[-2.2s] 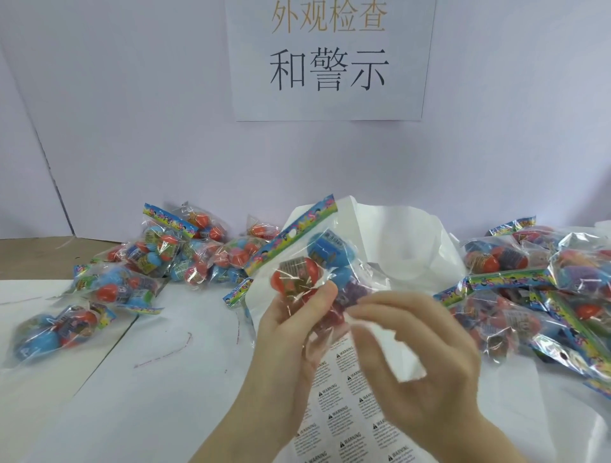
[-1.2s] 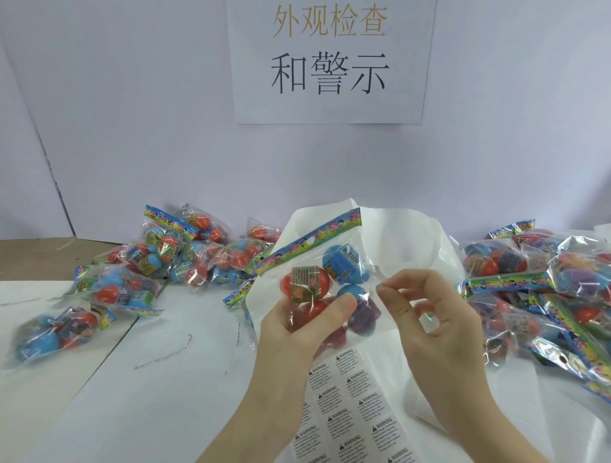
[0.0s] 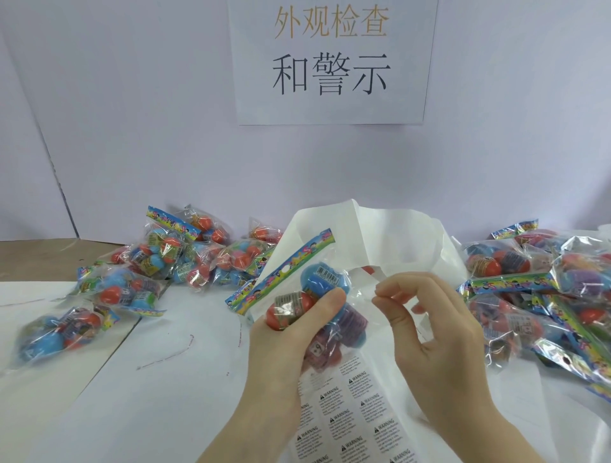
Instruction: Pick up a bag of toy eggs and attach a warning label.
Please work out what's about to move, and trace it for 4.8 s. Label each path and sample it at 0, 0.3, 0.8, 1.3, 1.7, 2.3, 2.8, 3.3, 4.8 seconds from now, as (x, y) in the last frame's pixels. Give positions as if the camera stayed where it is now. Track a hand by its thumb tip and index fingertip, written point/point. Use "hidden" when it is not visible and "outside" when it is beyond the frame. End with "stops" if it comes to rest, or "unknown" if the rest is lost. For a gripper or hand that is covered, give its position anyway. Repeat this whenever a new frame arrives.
clear bag of four toy eggs: (318, 307) (322, 307) (325, 306) (349, 289) (375, 274) (360, 272) (365, 271) (363, 273) (342, 279)
left hand: (353, 300)/(343, 299) (361, 310)/(352, 297) (361, 314)/(354, 308) (392, 319)/(372, 302) (351, 308)/(363, 292) (326, 286)/(341, 293) (331, 289)/(343, 290) (327, 281)/(346, 288) (314, 283)/(315, 288)
right hand: (382, 292)/(376, 295) (374, 273)/(377, 274) (371, 313)/(349, 311) (394, 300)/(387, 308) (419, 274)/(401, 287) (405, 280)/(388, 291) (408, 278)/(397, 298) (414, 278)/(401, 281) (385, 287)/(388, 285)

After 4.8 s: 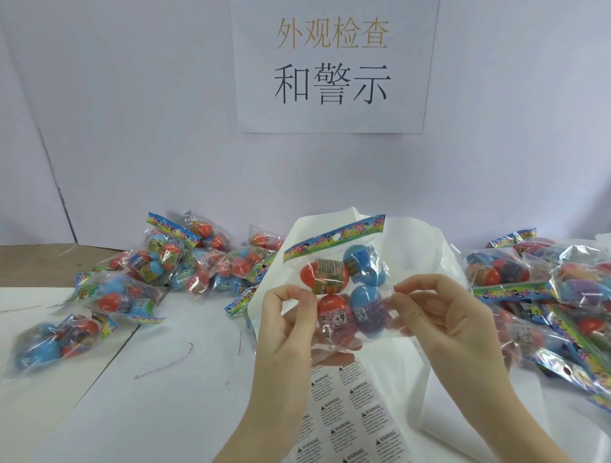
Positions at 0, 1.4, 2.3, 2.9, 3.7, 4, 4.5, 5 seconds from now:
clear bag of four toy eggs: (344, 288) (366, 282) (377, 278) (379, 278) (383, 278) (382, 279) (374, 280) (350, 283)
left hand: (316, 293)/(316, 297) (333, 298)/(332, 278) (339, 303)/(343, 303) (347, 314)/(349, 313) (337, 310)/(347, 304) (347, 303)/(352, 310) (350, 300)/(360, 291) (327, 297)/(345, 291)
right hand: (386, 296)/(390, 295) (403, 302)/(391, 298) (411, 295)/(404, 295) (413, 292)/(407, 287) (417, 290)/(417, 282) (417, 291)/(412, 286) (410, 298)/(405, 289) (370, 317)/(355, 297)

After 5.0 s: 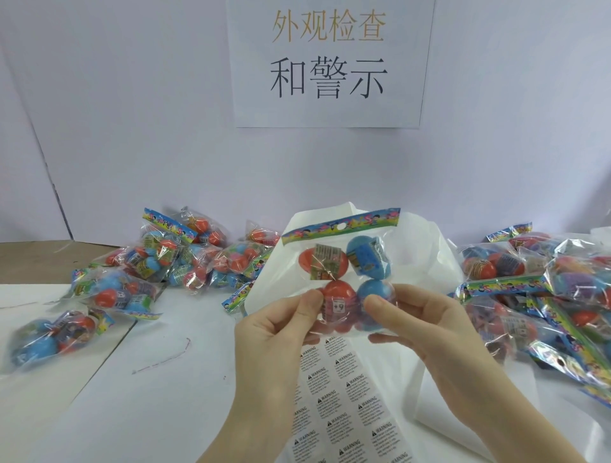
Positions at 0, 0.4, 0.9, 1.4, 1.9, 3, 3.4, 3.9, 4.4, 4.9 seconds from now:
clear bag of four toy eggs: (346, 277) (372, 282) (311, 278) (316, 280) (318, 281) (315, 278) (312, 279) (317, 281) (318, 280) (317, 290)
left hand: (323, 290)/(340, 284) (381, 304)/(371, 296) (322, 307)/(335, 287) (338, 322)/(341, 283) (327, 311)/(342, 288) (322, 305)/(324, 288) (342, 299)/(339, 288) (340, 299)/(340, 287) (368, 312)/(344, 291) (334, 306)/(339, 296)
right hand: (366, 310)/(351, 291) (354, 306)/(377, 282) (362, 292)/(374, 262) (389, 292)/(363, 300) (383, 293)/(359, 314) (363, 303)/(358, 286) (382, 321)/(369, 303) (377, 314)/(363, 305) (385, 310)/(369, 313) (371, 349)/(362, 322)

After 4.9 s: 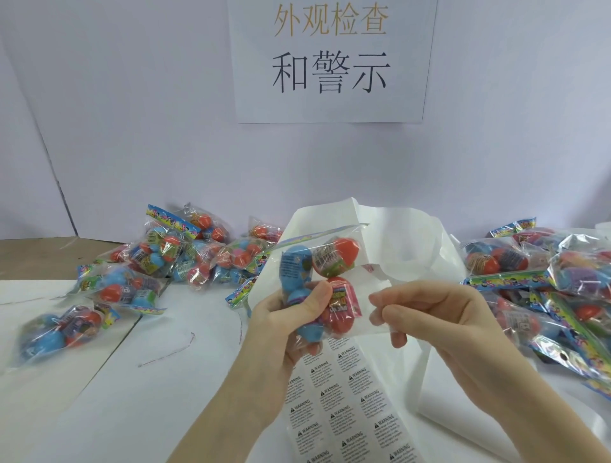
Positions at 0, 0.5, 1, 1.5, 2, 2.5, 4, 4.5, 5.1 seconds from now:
clear bag of four toy eggs: (320, 284) (325, 284) (330, 288) (329, 287) (327, 286) (311, 276) (291, 275) (284, 272) (288, 276)
strip of warning label backing paper: (344, 396) (344, 396) (344, 396) (344, 396) (344, 396) (344, 396) (365, 376) (367, 375) (355, 370)
small white warning label: (313, 354) (313, 354) (313, 354) (313, 354) (313, 354) (313, 354) (343, 323) stops
left hand: (337, 300)/(342, 290) (356, 307)/(347, 295) (361, 321)/(352, 309) (353, 314)/(349, 298) (354, 306)/(350, 289) (359, 304)/(329, 277) (315, 281)/(334, 274) (286, 267)/(322, 272) (300, 295)/(319, 272)
right hand: (374, 342)/(365, 315) (384, 329)/(375, 323) (408, 342)/(373, 331) (377, 355)/(379, 341) (366, 338)/(368, 311) (363, 317)/(357, 291) (344, 317)/(347, 294) (342, 321)/(338, 298) (348, 328)/(344, 292)

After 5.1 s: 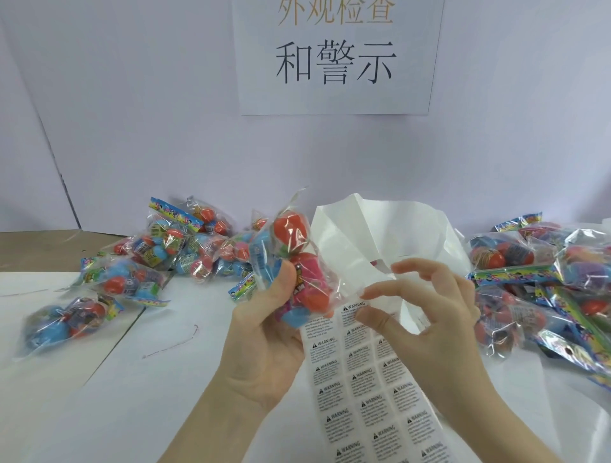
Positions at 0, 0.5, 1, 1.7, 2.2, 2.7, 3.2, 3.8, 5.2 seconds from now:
clear bag of four toy eggs: (293, 267) (293, 271) (296, 273) (295, 274) (292, 273) (281, 268) (320, 274) (322, 274) (329, 273)
strip of warning label backing paper: (361, 361) (364, 363) (362, 362) (360, 362) (356, 368) (355, 368) (362, 386) stops
small white warning label: (351, 314) (351, 314) (353, 314) (353, 315) (347, 322) (371, 303) (416, 267) (422, 265) (376, 314)
left hand: (306, 286)/(324, 264) (311, 265)/(327, 271) (304, 271)/(331, 272) (304, 272)/(326, 271) (314, 274)/(327, 271) (307, 270)/(305, 256) (356, 290)/(346, 283) (364, 302)/(347, 288) (356, 292)/(341, 276)
right hand: (352, 320)/(349, 284) (364, 296)/(358, 292) (364, 293)/(363, 294) (366, 299)/(366, 298) (357, 323)/(357, 320) (358, 299)/(373, 303) (369, 311)/(417, 267) (373, 319)/(423, 267) (374, 317)/(382, 312)

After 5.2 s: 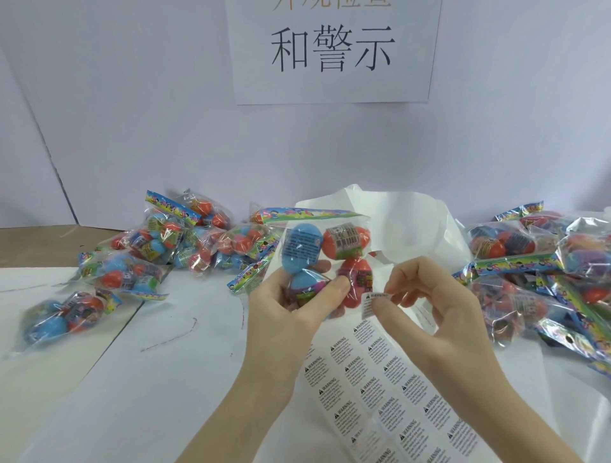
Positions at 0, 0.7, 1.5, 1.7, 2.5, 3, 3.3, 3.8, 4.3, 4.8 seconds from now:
clear bag of four toy eggs: (327, 263) (331, 265) (337, 266) (334, 269) (335, 268) (378, 302) (376, 311) (375, 309) (340, 296) (354, 277)
small white warning label: (374, 304) (371, 296) (372, 305) (372, 300) (372, 301) (407, 349) (401, 355) (388, 365) (385, 336) (383, 307)
left hand: (354, 282)/(339, 266) (359, 281)/(343, 265) (392, 301)/(367, 269) (371, 296)/(363, 267) (379, 304)/(348, 272) (383, 289)/(372, 302) (388, 284)/(380, 312) (369, 293)/(367, 281) (325, 262)/(330, 279) (357, 276)/(374, 290)
right hand: (373, 307)/(381, 302) (358, 303)/(376, 291) (365, 279)/(337, 292) (388, 277)/(347, 310) (384, 275)/(344, 307) (375, 318)/(358, 293) (372, 297)/(353, 279) (356, 320)/(356, 292) (317, 367)/(322, 296) (374, 297)/(379, 236)

